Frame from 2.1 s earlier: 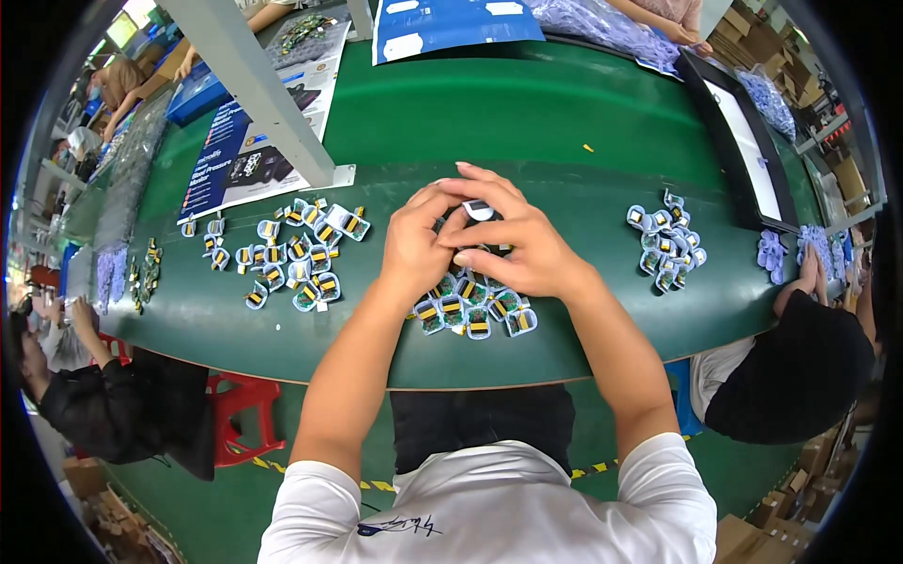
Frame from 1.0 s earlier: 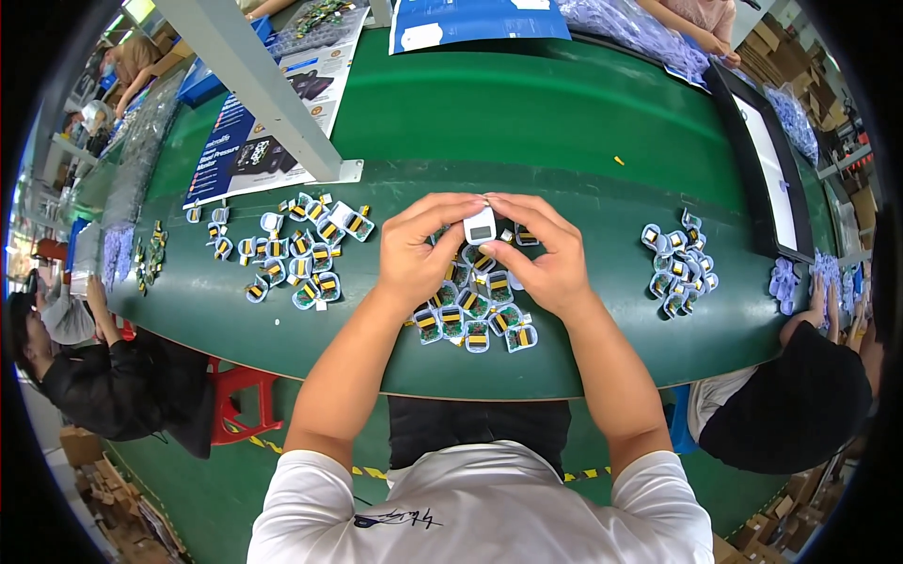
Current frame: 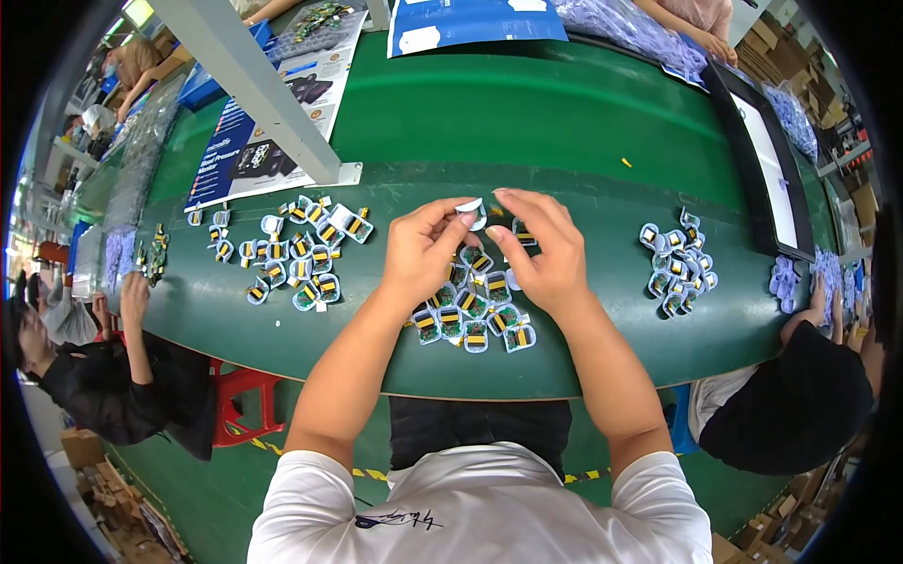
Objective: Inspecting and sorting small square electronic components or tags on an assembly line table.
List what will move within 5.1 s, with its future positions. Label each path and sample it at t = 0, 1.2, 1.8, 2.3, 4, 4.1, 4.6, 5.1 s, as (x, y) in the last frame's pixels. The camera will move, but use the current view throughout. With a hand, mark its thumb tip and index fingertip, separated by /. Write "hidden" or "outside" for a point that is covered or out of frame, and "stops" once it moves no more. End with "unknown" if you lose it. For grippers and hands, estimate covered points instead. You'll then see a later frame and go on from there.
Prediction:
small white square display module: (473, 214) (468, 216) (466, 213) (467, 213) (497, 249) (496, 249) (486, 241) (475, 244)
left hand: (469, 220)/(476, 204) (467, 216)/(477, 214) (464, 215)/(476, 213) (462, 213)/(473, 217) (476, 243)/(484, 238) (476, 245)/(483, 240) (474, 238)/(477, 226) (465, 237)/(470, 225)
right hand: (502, 231)/(500, 201) (473, 247)/(471, 211) (473, 242)/(469, 212) (483, 235)/(480, 201) (500, 237)/(495, 231) (498, 238)/(493, 232) (494, 237)/(489, 226) (484, 250)/(488, 244)

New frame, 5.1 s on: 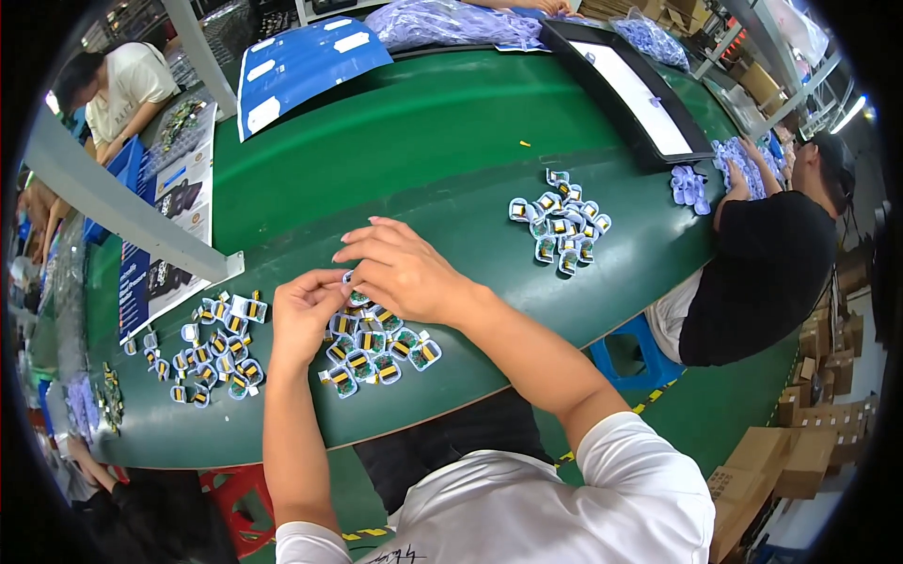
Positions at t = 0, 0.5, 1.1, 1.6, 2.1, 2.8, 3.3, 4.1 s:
small white square display module: (356, 289) (356, 270) (337, 259) (345, 265) (359, 269) (355, 266) (347, 258) (326, 250)
small yellow strip: hidden (409, 185) (466, 171) stops
left hand: (346, 286)/(347, 274) (346, 275)/(345, 261) (327, 266)/(330, 252) (336, 266)/(337, 253) (347, 272)/(353, 255) (347, 273)/(348, 258) (340, 269)/(339, 251) (319, 265)/(314, 248)
right hand: (362, 292)/(363, 286) (416, 181)/(413, 172) (372, 269)/(352, 254) (362, 278)/(353, 269) (372, 265)/(368, 260) (374, 257)/(370, 250) (365, 277)/(354, 256) (352, 283)/(332, 254)

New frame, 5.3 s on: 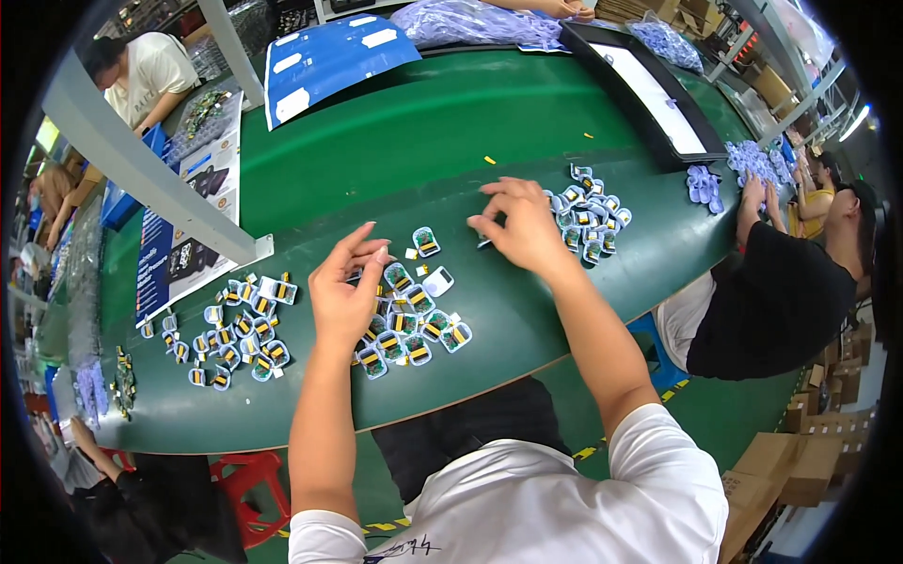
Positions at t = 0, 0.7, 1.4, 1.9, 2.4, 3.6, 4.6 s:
small white square display module: (425, 243) (425, 243) (425, 243) (425, 243) (431, 255) (392, 252) (390, 261)
bunch of pale blue display modules: (588, 214) (596, 213) (639, 212) (668, 205) stops
left hand: (381, 255)/(372, 225) (383, 258)/(379, 240) (369, 253)/(367, 241) (366, 241)/(368, 232) (359, 241)/(351, 223) (385, 250)/(388, 237) (383, 261)/(389, 243)
right hand: (477, 223)/(492, 223) (539, 204)/(553, 178) (569, 226)/(572, 209) (512, 244)/(506, 228) (434, 243)/(437, 233) (409, 245)/(404, 233) (417, 256)/(406, 240)

